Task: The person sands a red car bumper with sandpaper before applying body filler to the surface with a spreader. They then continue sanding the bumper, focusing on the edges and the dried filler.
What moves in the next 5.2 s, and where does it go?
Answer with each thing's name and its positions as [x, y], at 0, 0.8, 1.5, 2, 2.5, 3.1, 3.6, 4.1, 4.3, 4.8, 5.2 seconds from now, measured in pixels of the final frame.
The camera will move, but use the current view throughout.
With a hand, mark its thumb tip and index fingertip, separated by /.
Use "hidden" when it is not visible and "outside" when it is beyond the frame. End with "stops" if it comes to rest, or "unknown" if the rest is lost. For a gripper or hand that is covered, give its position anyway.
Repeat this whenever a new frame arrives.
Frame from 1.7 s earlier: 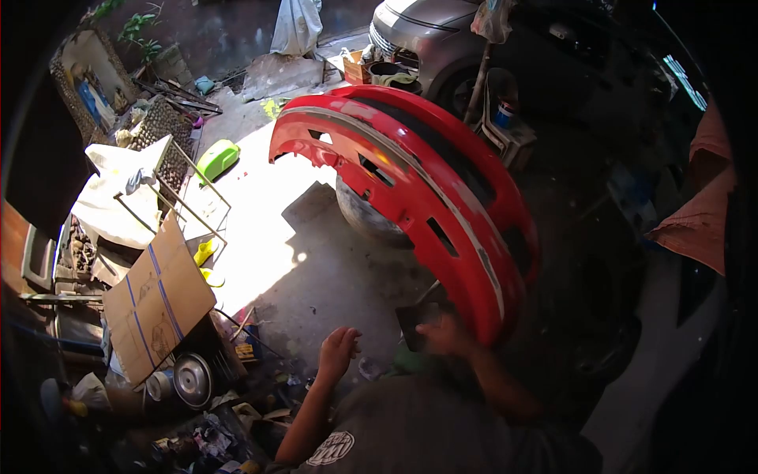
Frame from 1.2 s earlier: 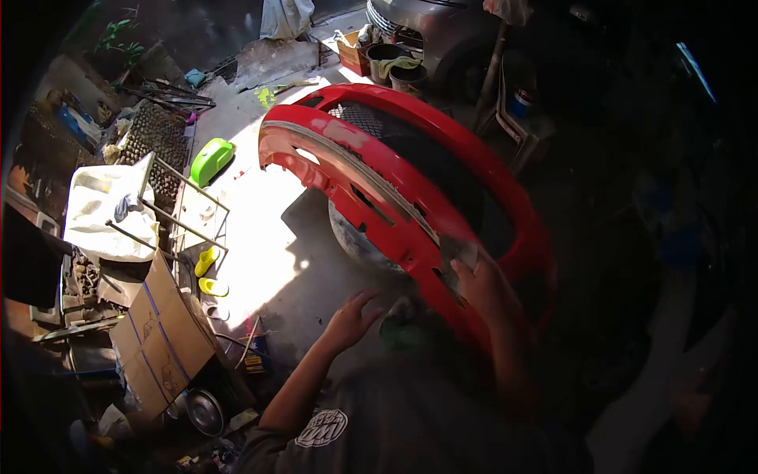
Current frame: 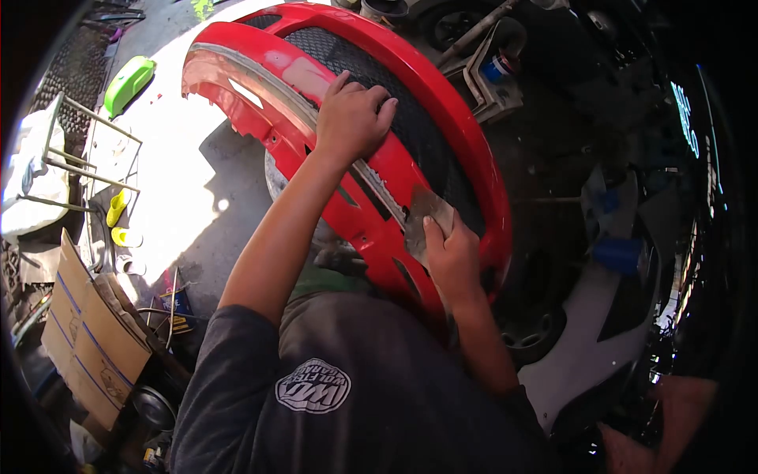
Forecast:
flat rectangular metal spreader: [428, 222] [424, 225] [406, 212] [425, 238] [406, 227] [421, 246] [410, 248] [403, 289] [370, 318] [344, 367] [345, 323]
left hand: [392, 101]/[383, 100] [391, 99]/[383, 98] [390, 100]/[383, 99] [389, 99]/[382, 98] [389, 99]/[381, 99] [391, 101]/[384, 99] [394, 132]/[394, 110] [349, 267]/[366, 255] [334, 293]/[331, 290] [318, 332]/[328, 323] [462, 268]/[475, 258]
right hand: [432, 226]/[436, 218] [423, 223]/[427, 220] [413, 214]/[413, 203] [430, 237]/[434, 237] [416, 232]/[421, 231] [431, 254]/[437, 256] [412, 254]/[416, 249] [401, 286]/[402, 278] [367, 310]/[369, 300] [353, 371]/[353, 365] [356, 328]/[362, 318]

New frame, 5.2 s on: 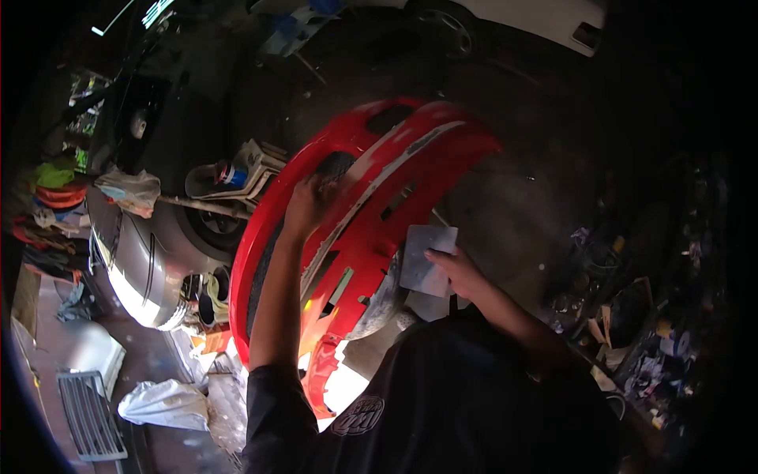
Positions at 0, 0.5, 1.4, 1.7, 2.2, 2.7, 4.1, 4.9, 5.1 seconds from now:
flat rectangular metal spreader: [428, 260] [350, 265] [356, 246] [343, 266] [345, 255] [360, 236] [375, 210] [349, 255] [363, 284]
right hand: [427, 251]/[423, 244] [355, 255]/[353, 250] [363, 238]/[360, 236] [351, 253]/[346, 251] [353, 248]/[351, 243] [366, 232]/[364, 226] [382, 207]/[380, 202] [350, 249]/[347, 242] [358, 282]/[358, 274]

